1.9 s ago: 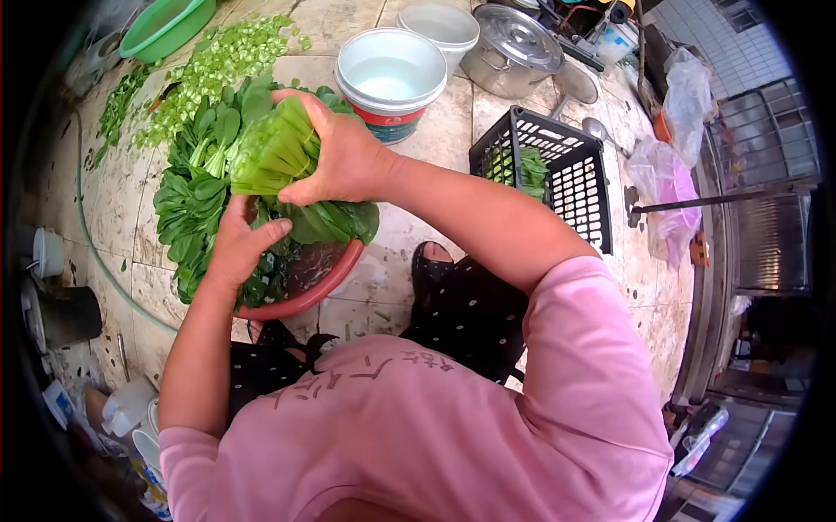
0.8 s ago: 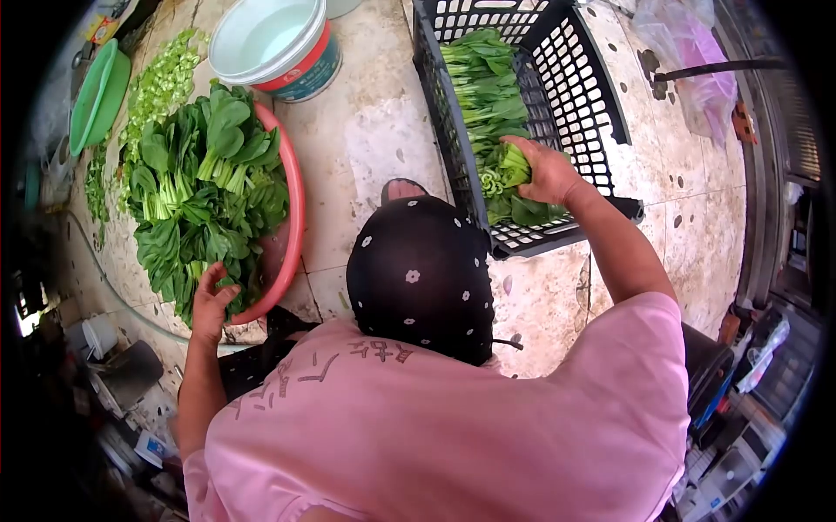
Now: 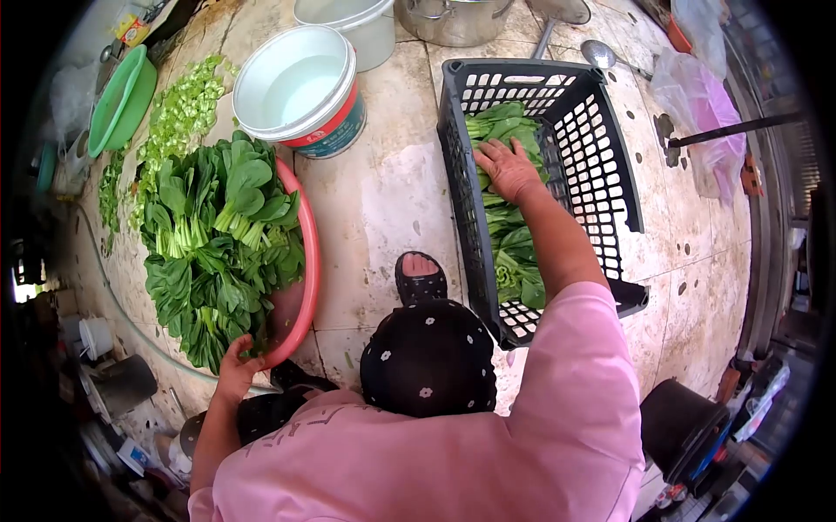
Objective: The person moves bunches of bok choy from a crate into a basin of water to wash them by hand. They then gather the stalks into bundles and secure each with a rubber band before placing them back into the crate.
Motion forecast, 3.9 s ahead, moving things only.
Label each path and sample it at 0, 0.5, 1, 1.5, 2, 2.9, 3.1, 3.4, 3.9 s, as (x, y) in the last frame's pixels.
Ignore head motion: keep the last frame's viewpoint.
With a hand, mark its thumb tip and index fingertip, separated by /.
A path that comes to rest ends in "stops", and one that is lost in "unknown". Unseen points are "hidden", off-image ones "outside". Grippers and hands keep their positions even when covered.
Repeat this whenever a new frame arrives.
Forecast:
bunch of bok choy: (512, 146) (508, 155) (524, 279) (521, 276) (523, 265) (542, 216) (530, 126) (510, 123) (510, 122)
left hand: (260, 361)/(249, 335) (276, 361)/(268, 335) (278, 365)/(273, 343) (278, 367)/(276, 347) (284, 367)/(282, 347) (287, 367)/(283, 347) (285, 366)/(282, 348) (285, 368)/(280, 349) (279, 366)/(276, 344)
right hand: (497, 172)/(466, 149) (502, 181)/(473, 147) (521, 278)/(518, 263) (521, 281)/(517, 257) (519, 279)/(519, 250) (535, 219)/(537, 198) (532, 130)/(532, 118) (477, 126)/(474, 111) (478, 138)/(476, 108)

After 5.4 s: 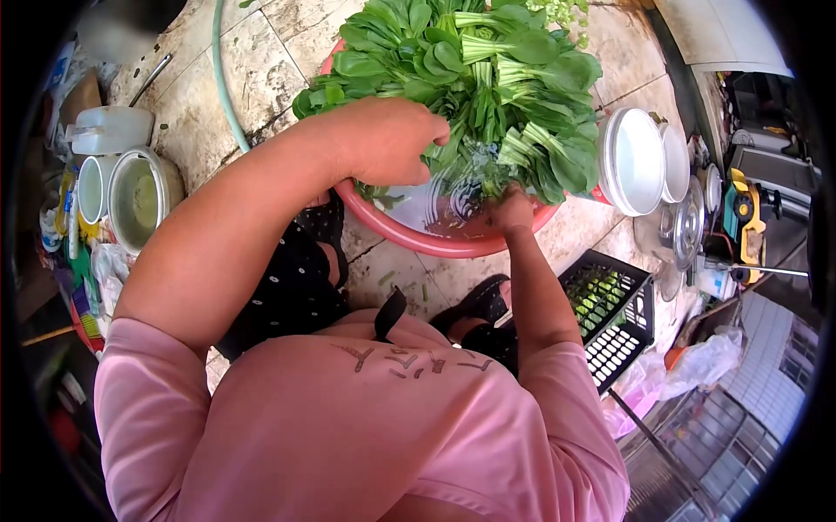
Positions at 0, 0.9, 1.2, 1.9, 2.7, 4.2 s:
bunch of bok choy: hidden (480, 99) (454, 93) (461, 102) (493, 170) (496, 176)
left hand: (417, 172)/(434, 142) (486, 115)/(473, 95) (463, 64)/(469, 69) (469, 85)/(466, 93) (485, 194)/(508, 139) (507, 207)/(502, 148)
right hand: (482, 201)/(501, 198) (526, 160)/(519, 169) (487, 184)/(495, 190) (493, 197)/(516, 183) (524, 185)/(524, 176) (537, 178)/(531, 183)

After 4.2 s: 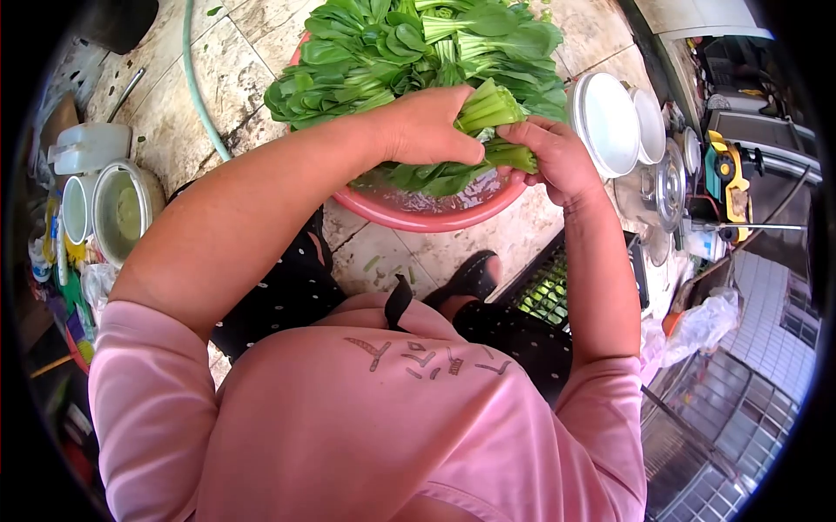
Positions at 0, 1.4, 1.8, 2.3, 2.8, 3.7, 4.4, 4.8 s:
bunch of bok choy: (464, 134) (421, 116) (393, 56) (390, 63) (395, 64) (411, 122) (392, 70) (397, 76)
left hand: (477, 160)/(467, 110) (451, 115)/(451, 96) (433, 20)/outside (429, 32)/(429, 7) (430, 52)/(424, 31) (437, 127)/(442, 97) (425, 57)/(424, 40) (429, 64)/(431, 44)
right hand: (503, 130)/(499, 139) (476, 171)/(469, 166) (418, 138)/(428, 139) (430, 168)/(441, 157) (433, 176)/(440, 167) (446, 136)/(429, 92) (416, 154)/(423, 156) (433, 197)/(440, 188)

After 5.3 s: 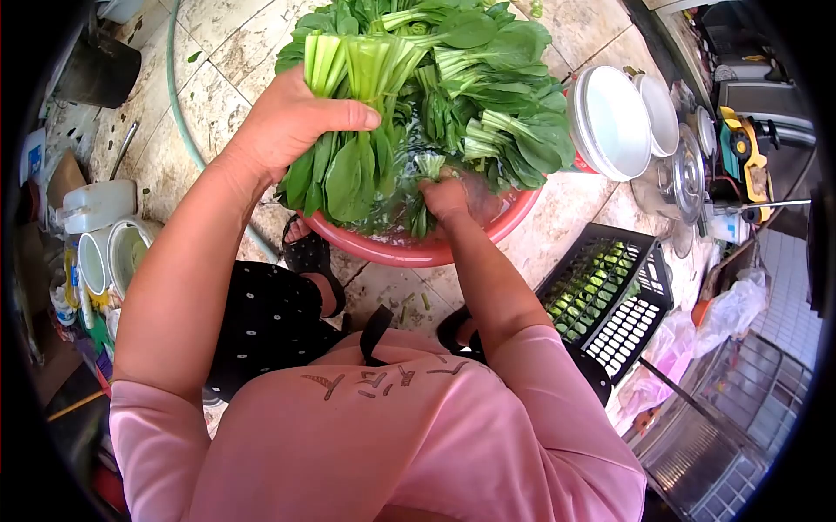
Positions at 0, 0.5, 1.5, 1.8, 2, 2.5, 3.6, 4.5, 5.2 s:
bunch of bok choy: (353, 128) (356, 146) (405, 175) (444, 166) (525, 175) (653, 255) (606, 285) (586, 267) (563, 238)
left hand: (376, 115)/(380, 83) (384, 134)/(384, 92) (416, 140)/(427, 128) (462, 220)/(463, 138) (490, 271)/(497, 136) (519, 240)/(548, 163) (625, 286)/(615, 272) (585, 276)/(586, 257) (559, 141)/(572, 141)
right hand: (420, 184)/(437, 184) (426, 174)/(431, 163) (370, 194)/(422, 119) (419, 188)/(491, 118) (488, 223)/(586, 137) (619, 284)/(707, 236) (572, 304)/(650, 253) (554, 291)/(624, 221) (555, 263)/(596, 192)

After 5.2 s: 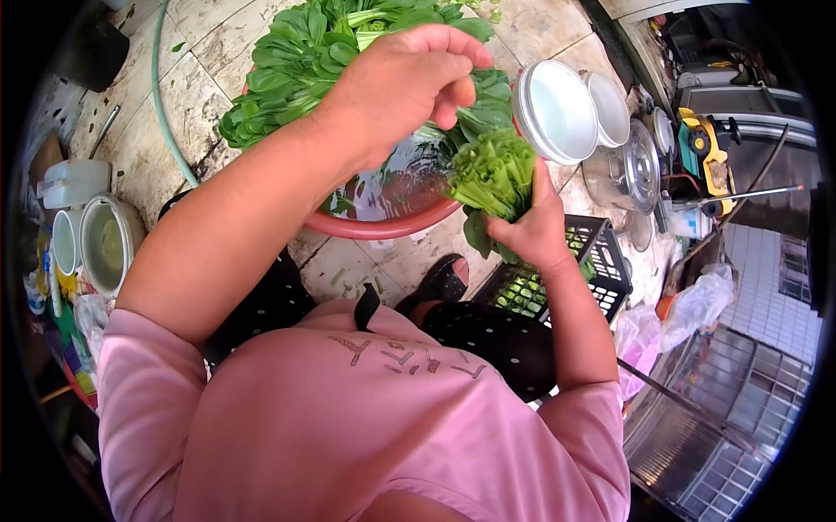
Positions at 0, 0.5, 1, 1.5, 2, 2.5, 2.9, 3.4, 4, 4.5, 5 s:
bunch of bok choy: (495, 187) (419, 174) (447, 183) (529, 228) (603, 324) (571, 278) (573, 271) hidden hidden hidden hidden
left hand: (464, 74)/(479, 78) (383, 7)/(414, 6) (403, 77)/(411, 68) (476, 181)/(471, 181) (424, 144)/(418, 144) (368, 169)/(362, 169) (406, 201)/(402, 198) (383, 101)/(375, 107) (314, 122)/(308, 113) (272, 96)/(277, 88) (274, 58)/(282, 27)
right hand: (489, 211)/(523, 145) (420, 191)/(430, 155) (447, 211)/(457, 141) (527, 258)/(562, 190) (595, 340)/(620, 311) (558, 286)/(576, 256) (558, 288)/(576, 251) (521, 230)/(521, 204) (359, 198)/(360, 196) (335, 156)/(333, 130) (334, 189)/(326, 165)

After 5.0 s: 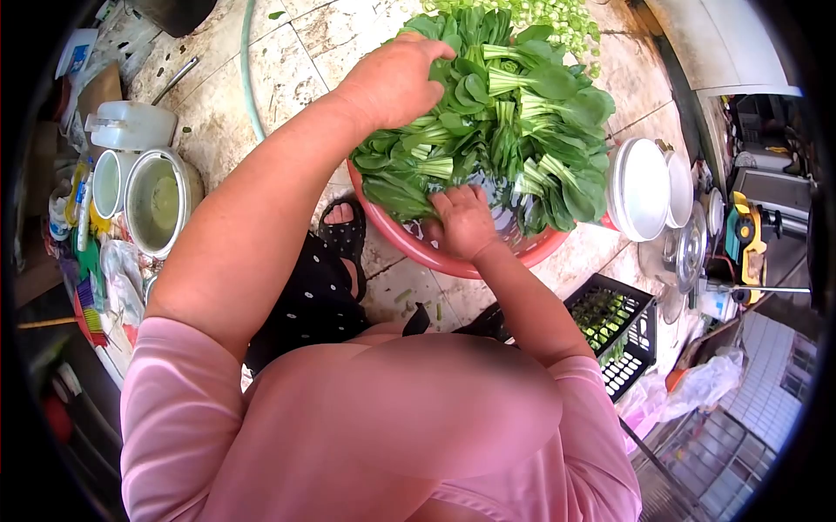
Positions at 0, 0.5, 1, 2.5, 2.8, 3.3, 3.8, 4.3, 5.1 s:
small bunch of bok choy: hidden (471, 214) (517, 241) (465, 159) (489, 193) (483, 161) (460, 163) (472, 180) (477, 167)
left hand: (434, 83)/(445, 50) (456, 113)/(460, 85) (497, 235)/(528, 208) (493, 163)/(482, 146) (508, 195)/(504, 180) (517, 171)/(506, 148) (497, 164)/(487, 148) (499, 177)/(495, 164) (503, 179)/(497, 152)
right hand: (440, 223)/(437, 198) (474, 232)/(480, 215) (518, 220)/(517, 214) (478, 221)/(487, 206) (495, 197)/(505, 183) (503, 211)/(510, 193) (486, 215)/(489, 204) (500, 211)/(503, 174) (486, 209)/(493, 197)

